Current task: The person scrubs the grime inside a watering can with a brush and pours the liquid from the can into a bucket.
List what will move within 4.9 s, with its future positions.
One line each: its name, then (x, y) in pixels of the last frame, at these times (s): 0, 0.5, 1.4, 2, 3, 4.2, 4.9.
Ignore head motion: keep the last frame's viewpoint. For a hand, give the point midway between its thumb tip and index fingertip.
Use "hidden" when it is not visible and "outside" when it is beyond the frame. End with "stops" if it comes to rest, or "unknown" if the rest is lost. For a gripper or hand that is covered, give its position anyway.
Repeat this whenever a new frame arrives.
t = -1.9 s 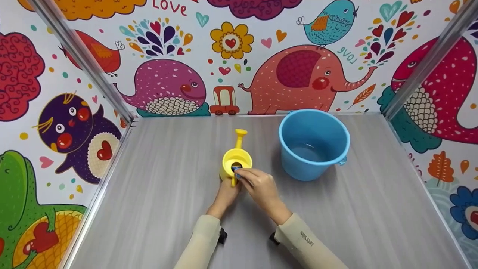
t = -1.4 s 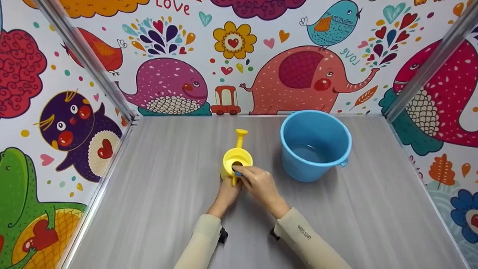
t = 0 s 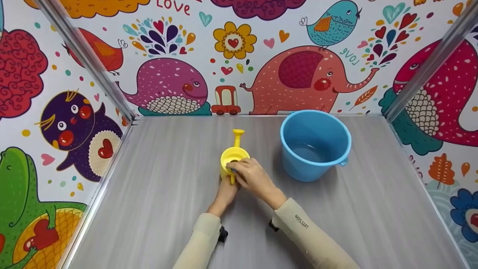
blue-handled brush: (231, 168) (235, 163) (238, 156) (237, 162) (243, 160) (244, 167) (247, 162)
right hand: (230, 173) (232, 171) (233, 161) (236, 166) (242, 160) (241, 171) (250, 160)

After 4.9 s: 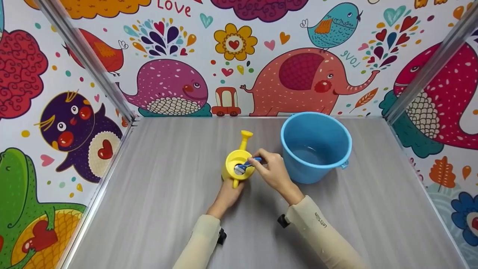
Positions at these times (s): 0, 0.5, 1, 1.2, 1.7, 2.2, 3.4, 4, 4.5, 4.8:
right hand: (250, 162) (246, 169) (245, 171) (246, 171) (251, 163) (249, 166) (247, 170) (252, 166) (247, 171) (245, 176)

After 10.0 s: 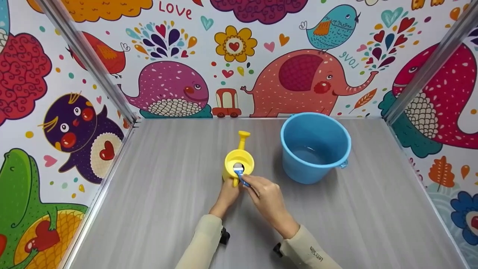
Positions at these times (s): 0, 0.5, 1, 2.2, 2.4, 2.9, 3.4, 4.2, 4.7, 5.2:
blue-handled brush: (241, 177) (239, 172) (244, 174) (242, 171) (244, 171) (247, 168) (247, 167) (247, 164) (248, 166) (248, 161)
right hand: (242, 185) (243, 180) (242, 177) (244, 181) (244, 175) (244, 172) (245, 171) (246, 166) (246, 170) (248, 161)

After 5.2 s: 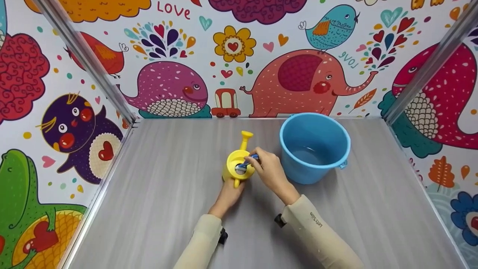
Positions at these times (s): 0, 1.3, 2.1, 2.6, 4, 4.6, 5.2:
blue-handled brush: (247, 162) (245, 166) (245, 168) (247, 169) (243, 169) (243, 169) (237, 159)
right hand: (247, 162) (246, 166) (245, 165) (246, 169) (240, 173) (242, 174) (235, 163)

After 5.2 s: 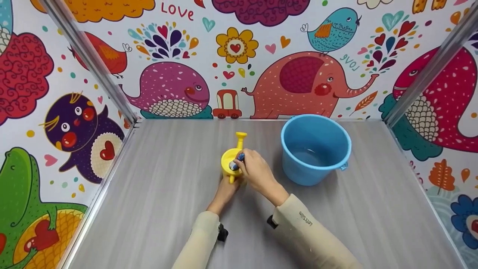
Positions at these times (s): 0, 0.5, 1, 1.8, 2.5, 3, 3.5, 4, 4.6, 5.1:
blue-handled brush: (238, 160) (236, 158) (236, 156) (236, 153) (249, 126) (264, 154) (265, 166) (260, 174) (261, 177) (261, 179)
right hand: (236, 163) (234, 160) (235, 157) (237, 152) (250, 130) (262, 158) (263, 173) (262, 192) (261, 197) (269, 163)

